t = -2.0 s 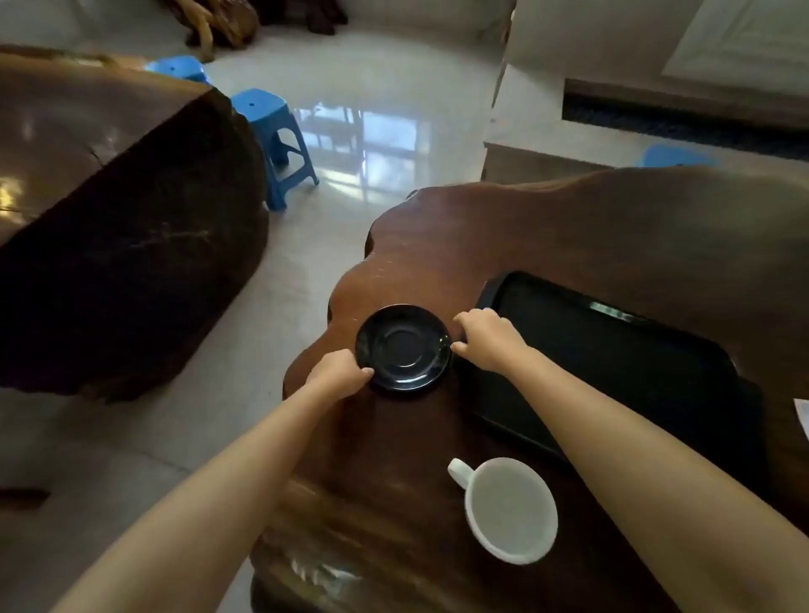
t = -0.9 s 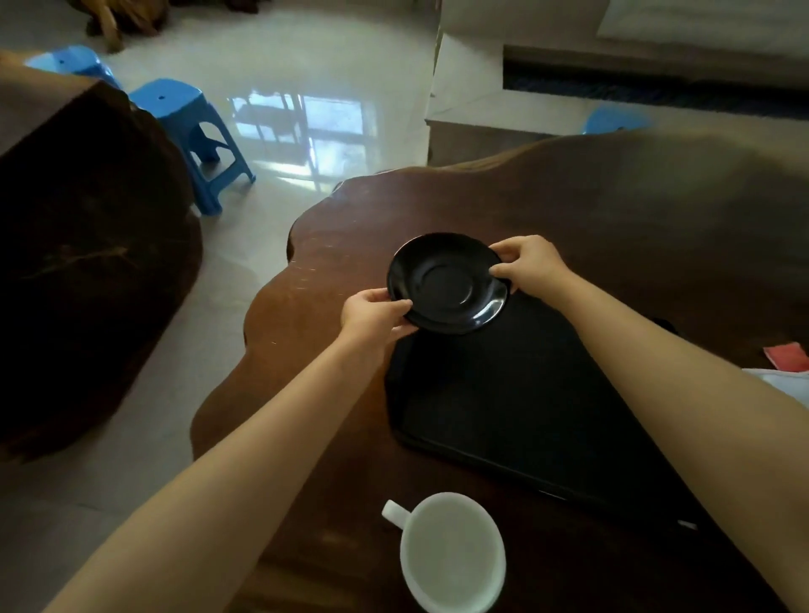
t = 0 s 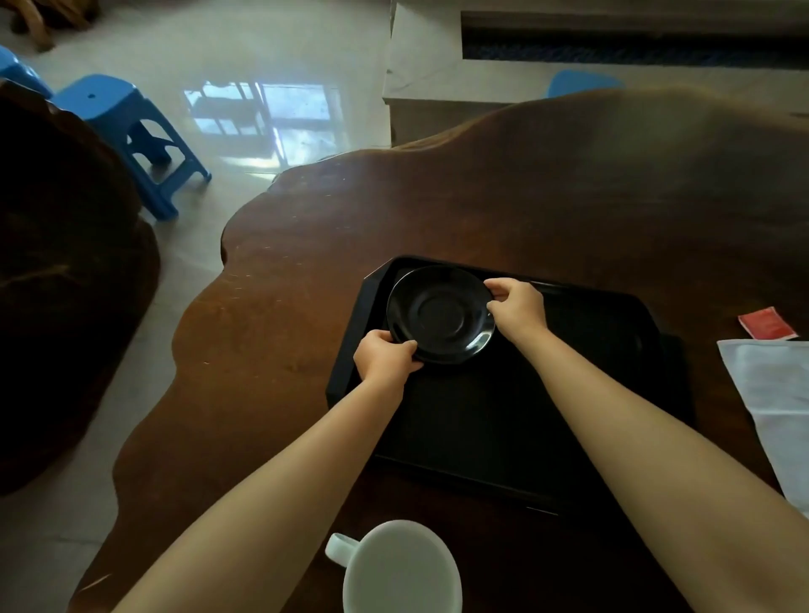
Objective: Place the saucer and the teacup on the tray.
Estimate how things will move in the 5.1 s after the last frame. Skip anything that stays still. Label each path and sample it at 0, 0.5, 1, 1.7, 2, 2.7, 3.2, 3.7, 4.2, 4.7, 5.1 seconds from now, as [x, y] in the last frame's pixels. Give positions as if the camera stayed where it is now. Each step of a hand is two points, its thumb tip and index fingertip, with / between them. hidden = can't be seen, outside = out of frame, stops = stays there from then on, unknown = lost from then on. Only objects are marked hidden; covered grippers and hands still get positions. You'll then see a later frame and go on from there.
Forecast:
white teacup: [401, 573] [401, 573] [401, 573] [401, 573] [405, 575] [472, 373] [461, 293] [449, 296] stops
left hand: [412, 344]/[403, 339] [399, 362]/[392, 355] [355, 493]/[369, 449] [335, 607]/[336, 500] [338, 544]/[346, 529] [392, 368]/[406, 354] [396, 293]/[413, 296] [388, 300]/[403, 300] [383, 293]/[392, 266] [400, 300]/[394, 279] [437, 444]/[436, 376]
right hand: [494, 304]/[488, 280] [488, 344]/[508, 306] [505, 510]/[505, 414] outside/[470, 545] outside/[450, 534] [479, 436]/[500, 349] [463, 333]/[482, 276] [448, 333]/[473, 284] [455, 337]/[490, 282] [491, 353]/[527, 279] [540, 522]/[568, 407]

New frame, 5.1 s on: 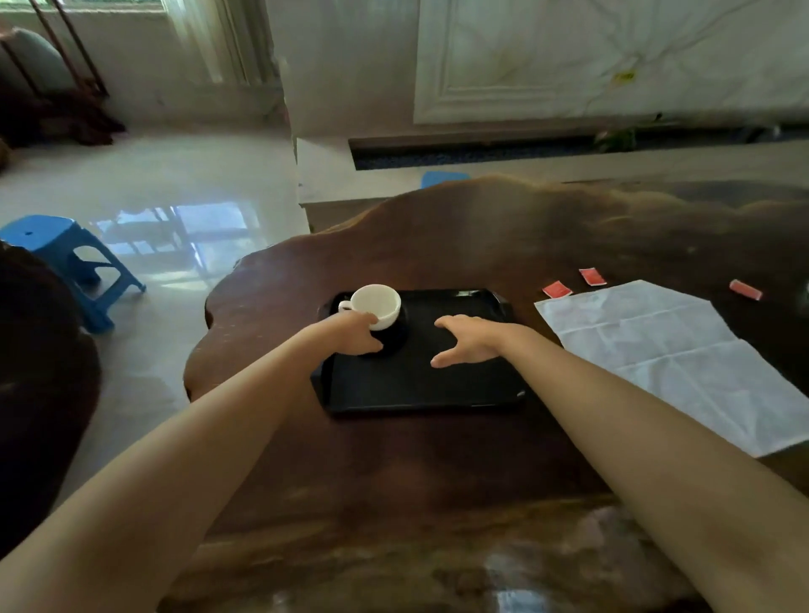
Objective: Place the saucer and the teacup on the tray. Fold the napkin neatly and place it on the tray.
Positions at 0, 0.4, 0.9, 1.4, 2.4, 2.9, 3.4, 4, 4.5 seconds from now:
white cloth napkin: [665, 354] [665, 354] [665, 354] [665, 354] [610, 386] [606, 387] [605, 392] [598, 401] [621, 404]
left hand: [377, 345]/[372, 323] [460, 390]/[452, 356] [592, 393]/[571, 369] [631, 408]/[608, 386] [612, 355]/[593, 335] [613, 354]/[591, 334] [615, 356]/[593, 336] [692, 402]/[666, 374] [657, 407]/[653, 378]
right hand: [429, 361]/[436, 320] [529, 416]/[531, 373] [652, 411]/[644, 381] [679, 408]/[670, 388] [664, 335]/[662, 316] [655, 293]/[655, 297] [676, 294]/[675, 288] [737, 342]/[742, 319] [723, 402]/[710, 372]

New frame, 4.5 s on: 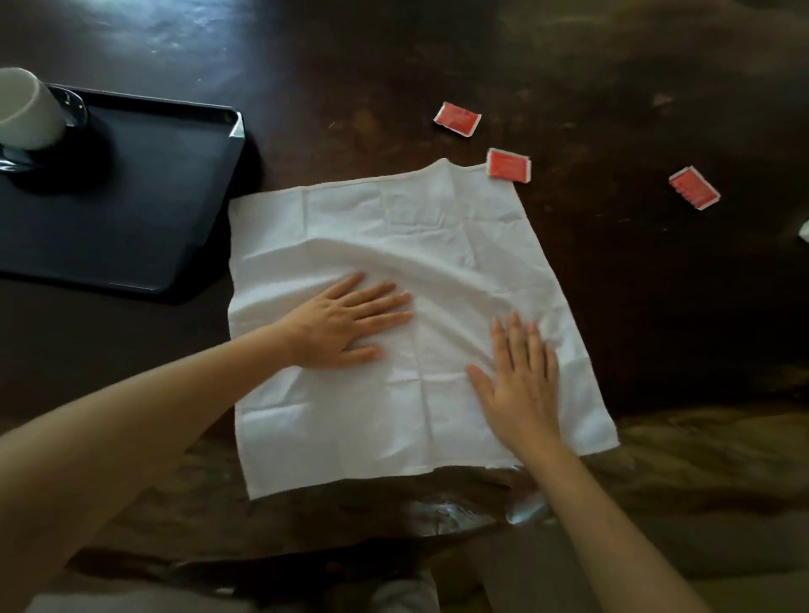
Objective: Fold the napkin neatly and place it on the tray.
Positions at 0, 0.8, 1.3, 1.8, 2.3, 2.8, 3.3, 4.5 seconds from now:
white cloth napkin: [407, 326] [400, 298] [387, 289] [394, 251] [395, 252] [392, 256] [386, 254] [376, 311]
left hand: [381, 346]/[407, 305] [324, 426]/[340, 407] [213, 365]/[229, 371] [238, 194]/[246, 202] [365, 235]/[354, 204] [313, 230]/[287, 197] [340, 266]/[319, 232] [205, 409]/[239, 381]
right hand: [471, 365]/[499, 315] [538, 403]/[517, 381] [591, 290]/[582, 284] [530, 171]/[531, 177] [404, 209]/[407, 177] [470, 191]/[486, 159] [361, 268]/[362, 231] [536, 357]/[520, 327]

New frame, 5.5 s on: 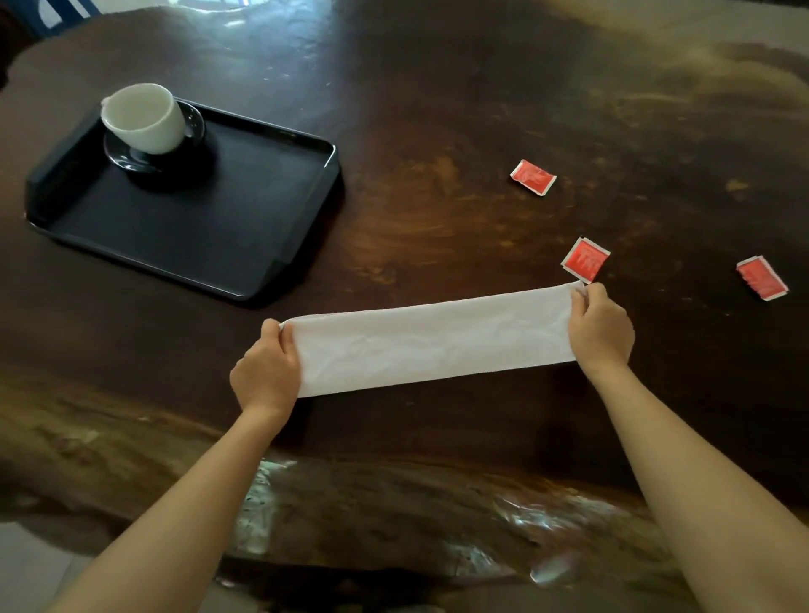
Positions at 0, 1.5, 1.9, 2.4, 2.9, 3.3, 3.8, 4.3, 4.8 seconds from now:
white cloth napkin: [432, 340] [443, 341] [439, 338] [425, 210] outside outside [399, 349] [426, 302] [422, 300]
left hand: [280, 327]/[275, 340] [348, 324]/[355, 297] [403, 352]/[415, 316] outside outside outside [388, 473]/[393, 463] [412, 250]/[410, 254] [405, 226]/[411, 215]
right hand: [582, 288]/[582, 300] [584, 327]/[617, 311] [583, 331]/[595, 328] outside/[526, 14] outside outside [443, 458]/[428, 448] [465, 253]/[461, 247] [457, 230]/[458, 225]

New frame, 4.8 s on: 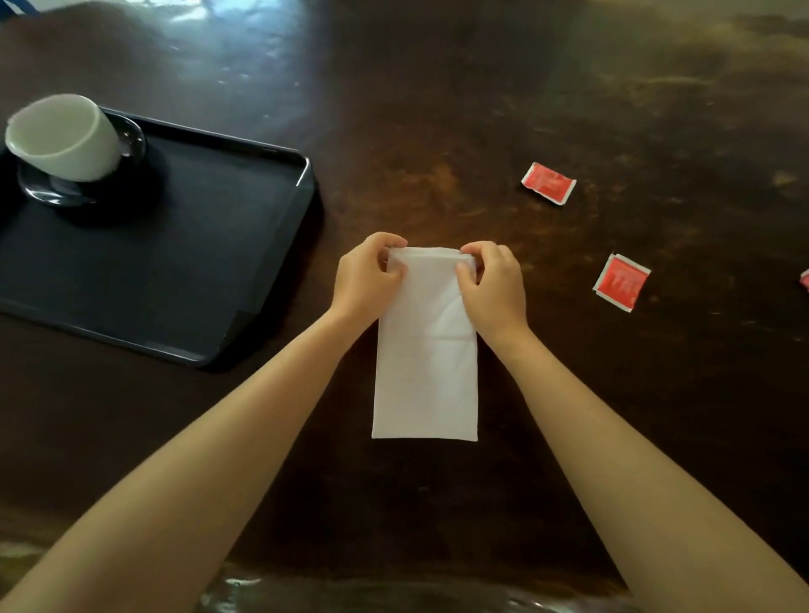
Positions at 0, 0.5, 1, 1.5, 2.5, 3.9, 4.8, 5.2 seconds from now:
white cloth napkin: [427, 344] [435, 337] [437, 338] [431, 333] [396, 358] [462, 378] [484, 352] [476, 348]
left hand: [400, 255]/[406, 240] [392, 253]/[395, 236] [406, 275]/[407, 240] [449, 353]/[435, 299] [374, 376]/[349, 326] [427, 455]/[462, 395] [461, 302]/[442, 295] [455, 314]/[463, 280]
right hand: [465, 255]/[464, 248] [457, 244]/[454, 242] [450, 247]/[448, 233] [428, 269]/[425, 228] [420, 336]/[423, 283] [469, 431]/[458, 410] [526, 331]/[530, 338] [503, 328]/[515, 294]

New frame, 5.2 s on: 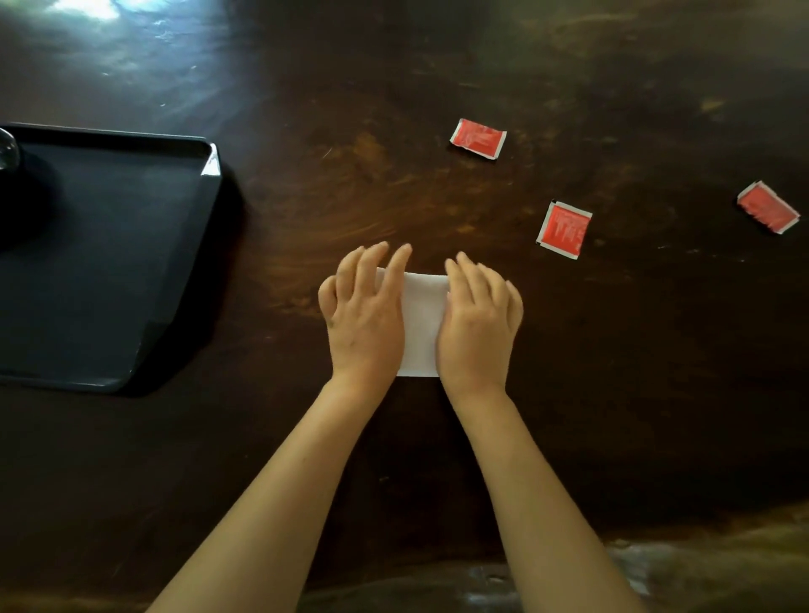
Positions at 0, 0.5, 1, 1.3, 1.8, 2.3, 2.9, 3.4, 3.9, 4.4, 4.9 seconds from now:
white cloth napkin: [423, 322] [421, 326] [414, 337] [424, 314] [417, 316] [381, 308] [370, 322] [375, 325] [317, 304] outside [13, 265]
left hand: [396, 290]/[399, 253] [413, 293]/[411, 249] [429, 287]/[407, 266] [433, 265]/[420, 268] [370, 277]/[368, 285] [327, 273]/[341, 283] [329, 317]/[359, 308] [324, 317]/[354, 308] [253, 283]/[266, 268] outside outside
right hand: [447, 296]/[454, 259] [426, 310]/[443, 250] [419, 314]/[419, 251] [443, 279]/[475, 221] [448, 261]/[451, 288] [444, 273]/[437, 277] [382, 368]/[365, 338] [386, 371]/[375, 347] [349, 264]/[346, 275] [16, 238]/[8, 274] [12, 260]/[65, 228]

